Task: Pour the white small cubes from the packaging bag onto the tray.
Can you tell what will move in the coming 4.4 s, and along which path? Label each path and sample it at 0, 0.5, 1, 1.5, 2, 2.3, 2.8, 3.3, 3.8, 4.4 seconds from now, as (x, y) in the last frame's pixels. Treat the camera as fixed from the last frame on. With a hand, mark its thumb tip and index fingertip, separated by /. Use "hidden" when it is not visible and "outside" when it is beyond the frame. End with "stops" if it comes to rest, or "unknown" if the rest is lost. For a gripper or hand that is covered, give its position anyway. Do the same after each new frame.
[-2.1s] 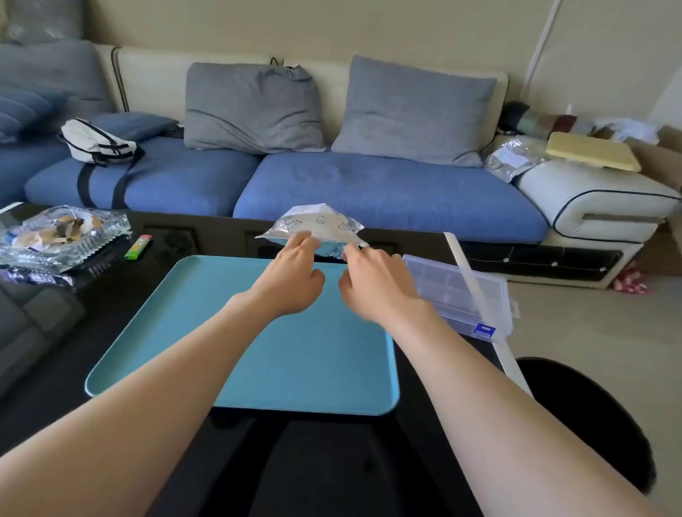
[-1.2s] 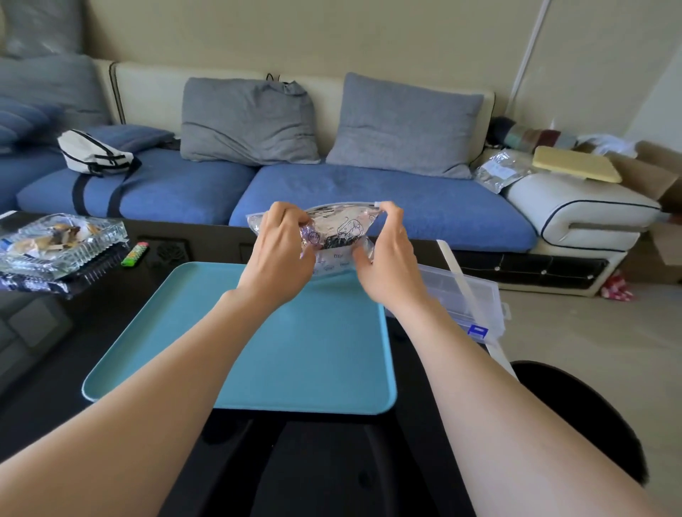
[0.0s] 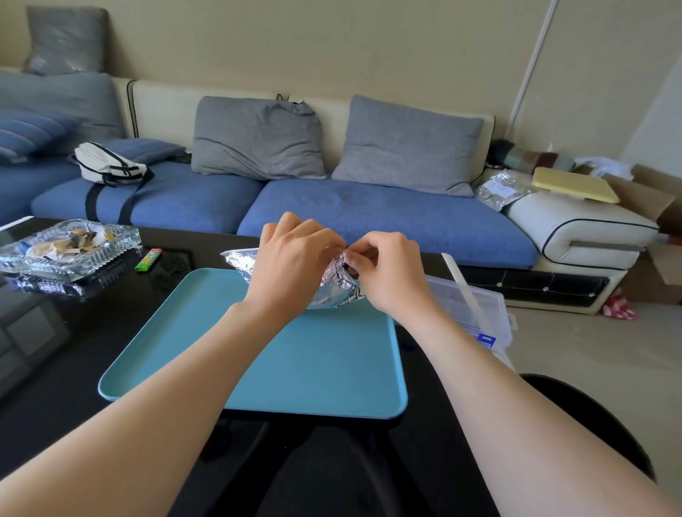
silver foil packaging bag: (332, 281) (343, 271) (360, 274) (336, 281) (317, 280) (307, 270) (312, 268) (321, 272) stops
pile of small white squares: hidden hidden hidden hidden hidden hidden (269, 338) (269, 338) (267, 317) (285, 350)
left hand: (336, 245)/(336, 248) (249, 272)/(267, 249) (313, 258)/(328, 250) (304, 246)/(287, 274) (266, 286)/(278, 295) (249, 293)/(260, 296) (276, 283)/(292, 275) (289, 278)/(304, 277) (234, 294)/(240, 299) (231, 303)/(246, 301)
right hand: (350, 254)/(348, 259) (405, 224)/(401, 229) (416, 217)/(410, 219) (398, 253)/(411, 243) (335, 264)/(354, 250) (332, 255)/(336, 234) (356, 251)/(353, 261) (363, 255)/(360, 273) (374, 246)/(371, 270) (365, 243)/(348, 241)

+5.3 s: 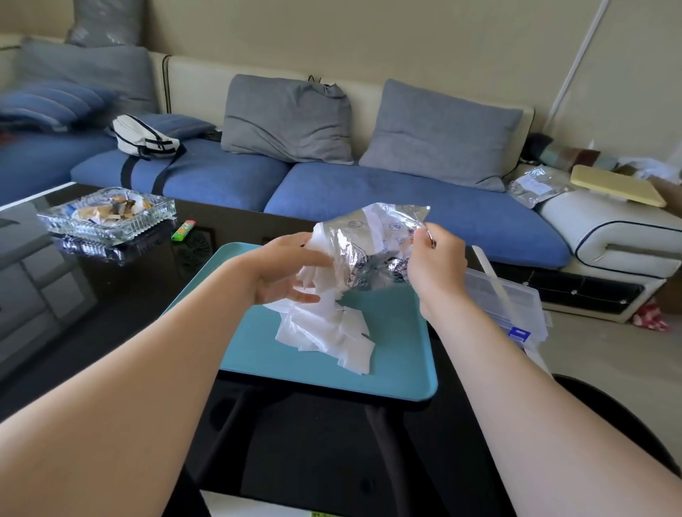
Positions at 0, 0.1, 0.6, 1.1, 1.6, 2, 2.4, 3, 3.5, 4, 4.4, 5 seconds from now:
silver foil packaging bag: (371, 247) (365, 255) (366, 234) (357, 250) (323, 273) (314, 263) (365, 240) (408, 242) (394, 247) (386, 236) (376, 230) (386, 205)
pile of small white squares: (322, 325) (322, 325) (314, 312) (312, 330) (312, 330) (312, 330) (312, 330) (312, 319) (319, 317) stops
left hand: (333, 270)/(332, 257) (334, 262)/(328, 257) (275, 253)/(266, 263) (331, 306)/(310, 255) (320, 321)/(302, 271) (307, 328)/(283, 278) (334, 318)/(306, 239) (373, 307)/(359, 277) (336, 288)/(344, 276) (341, 251)/(355, 249) (323, 254)/(326, 247) (313, 273)/(318, 259)
right hand: (426, 240)/(425, 254) (428, 246)/(426, 261) (428, 212)/(415, 204) (410, 227)/(393, 223) (347, 259)/(332, 269) (357, 242)/(341, 239) (415, 221)/(396, 209) (467, 214)/(451, 202) (451, 220)/(432, 209) (460, 216)/(442, 215) (450, 223)/(439, 210) (466, 200)/(447, 177)

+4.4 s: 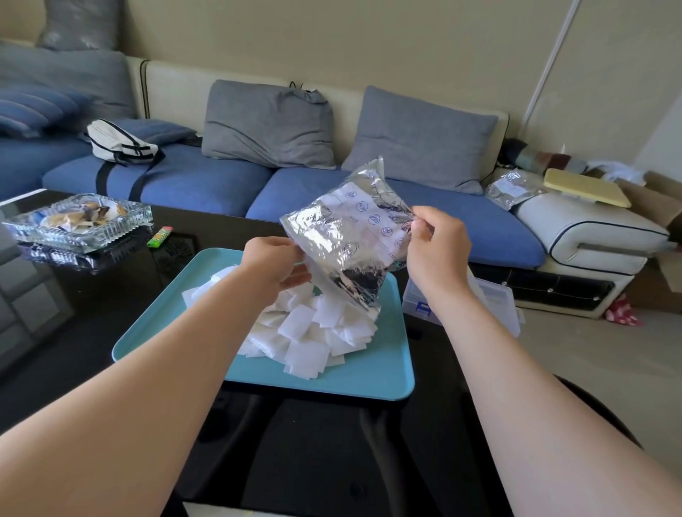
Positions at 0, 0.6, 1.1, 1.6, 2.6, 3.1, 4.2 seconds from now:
silver foil packaging bag: (352, 232) (359, 208) (361, 209) (350, 213) (367, 220) (378, 230) (388, 242)
left hand: (301, 257)/(303, 251) (291, 277)/(295, 262) (295, 260)/(314, 258) (310, 257)/(314, 253) (316, 225)/(326, 240) (358, 215)/(346, 249) (333, 279)/(330, 284)
right hand: (423, 224)/(412, 212) (435, 201)/(417, 179) (446, 202)/(430, 180) (431, 209)/(413, 192) (440, 227)/(431, 220) (417, 252)/(397, 259) (424, 250)/(407, 248)

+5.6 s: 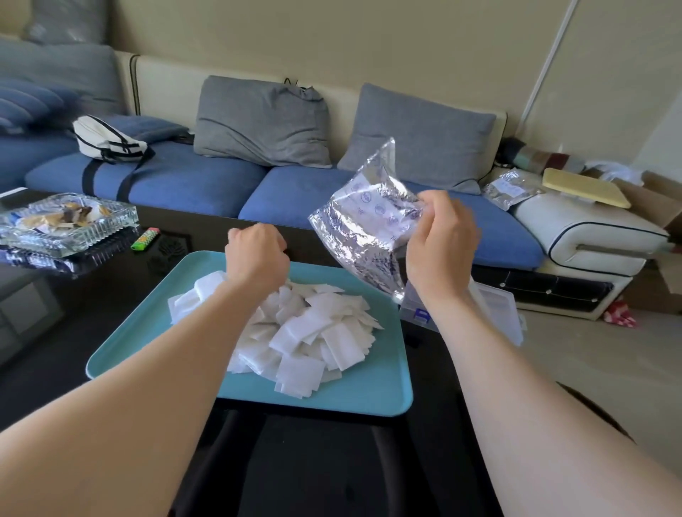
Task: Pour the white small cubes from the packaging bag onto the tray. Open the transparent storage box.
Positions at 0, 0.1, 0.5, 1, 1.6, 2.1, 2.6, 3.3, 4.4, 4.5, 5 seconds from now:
silver foil packaging bag: (369, 222) (360, 219) (353, 216) (351, 213) (356, 236) (336, 219) (336, 241) (361, 243) (329, 252) stops
transparent storage box with blue latches: (485, 312) (485, 312) (485, 312) (485, 312) (485, 312) (485, 312) (485, 312) (485, 312) (453, 310) (459, 313) (457, 318)
left hand: (265, 254)/(277, 253) (258, 254)/(273, 254) (326, 276)/(333, 271) (330, 263)/(338, 264) (313, 251)/(319, 258) (319, 229)/(314, 245) (291, 237)/(291, 223) (280, 241)/(305, 236) (388, 306)/(401, 302) (404, 319)/(420, 312) (407, 318)/(412, 317)
right hand: (434, 213)/(419, 200) (427, 220)/(410, 197) (441, 209)/(425, 196) (444, 210)/(425, 205) (430, 231)/(424, 219) (376, 248)/(379, 220) (373, 225)/(364, 253) (375, 264)/(381, 258) (477, 351)/(463, 307) (486, 354)/(469, 314) (501, 346)/(471, 317)

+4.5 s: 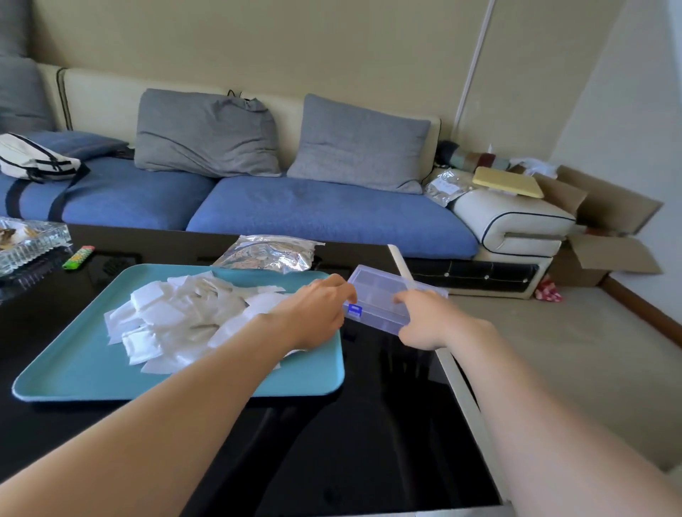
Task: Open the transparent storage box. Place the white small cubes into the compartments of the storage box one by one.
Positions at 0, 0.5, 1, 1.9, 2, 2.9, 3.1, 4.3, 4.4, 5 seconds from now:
transparent storage box with blue latches: (391, 300) (391, 304) (390, 303) (390, 303) (388, 300) (380, 312) (382, 318) (373, 325) (372, 318) (372, 318)
left hand: (335, 308)/(351, 301) (341, 307)/(346, 307) (333, 312)/(352, 304) (340, 333)/(350, 320) (335, 333)/(346, 319) (361, 336)/(349, 311) (357, 339)/(344, 297) (342, 340)/(341, 319) (337, 320)/(342, 307) (269, 317)/(260, 295)
right hand: (407, 331)/(395, 298) (422, 323)/(398, 301) (424, 325)/(399, 301) (415, 320)/(403, 307) (414, 320)/(398, 299) (393, 348)/(406, 312) (391, 345)/(408, 315) (372, 303)/(371, 299) (367, 304)/(366, 298) (273, 318)/(279, 302)

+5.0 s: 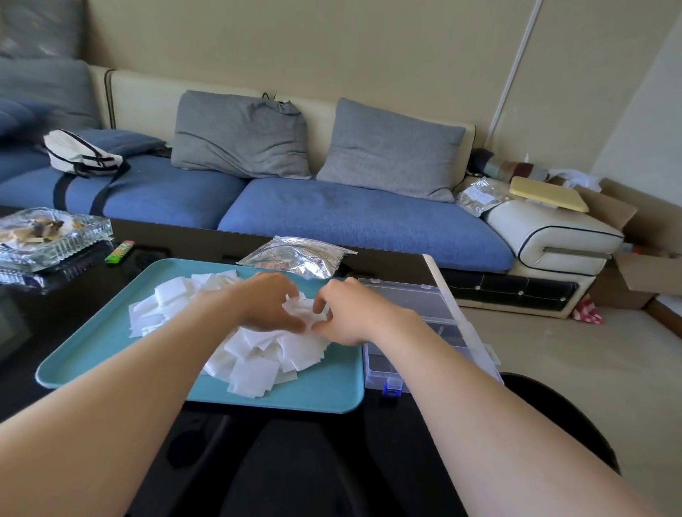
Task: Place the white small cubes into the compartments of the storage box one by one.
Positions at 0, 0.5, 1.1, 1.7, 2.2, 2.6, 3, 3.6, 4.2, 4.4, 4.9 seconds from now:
small bunch of white squares: (303, 308) (297, 292) (302, 273) (298, 282) (298, 294) (301, 288) (302, 271) (314, 266) (307, 269) (306, 273) (320, 271)
left hand: (307, 325)/(297, 301) (316, 286)/(278, 293) (297, 231)/(298, 259) (300, 230)/(316, 281) (305, 235)/(318, 287) (298, 253)/(306, 285) (290, 234)/(321, 263) (296, 275)/(325, 277) (293, 296)/(327, 282) (304, 280)/(325, 277) (302, 257)/(315, 266)
right hand: (311, 327)/(316, 310) (324, 297)/(323, 303) (328, 275)/(323, 284) (312, 268)/(312, 275) (317, 276)/(304, 273) (320, 274)/(312, 257) (312, 260)/(309, 239) (332, 234)/(322, 230) (297, 276)/(301, 255) (296, 270)/(302, 270) (323, 265)/(321, 260)

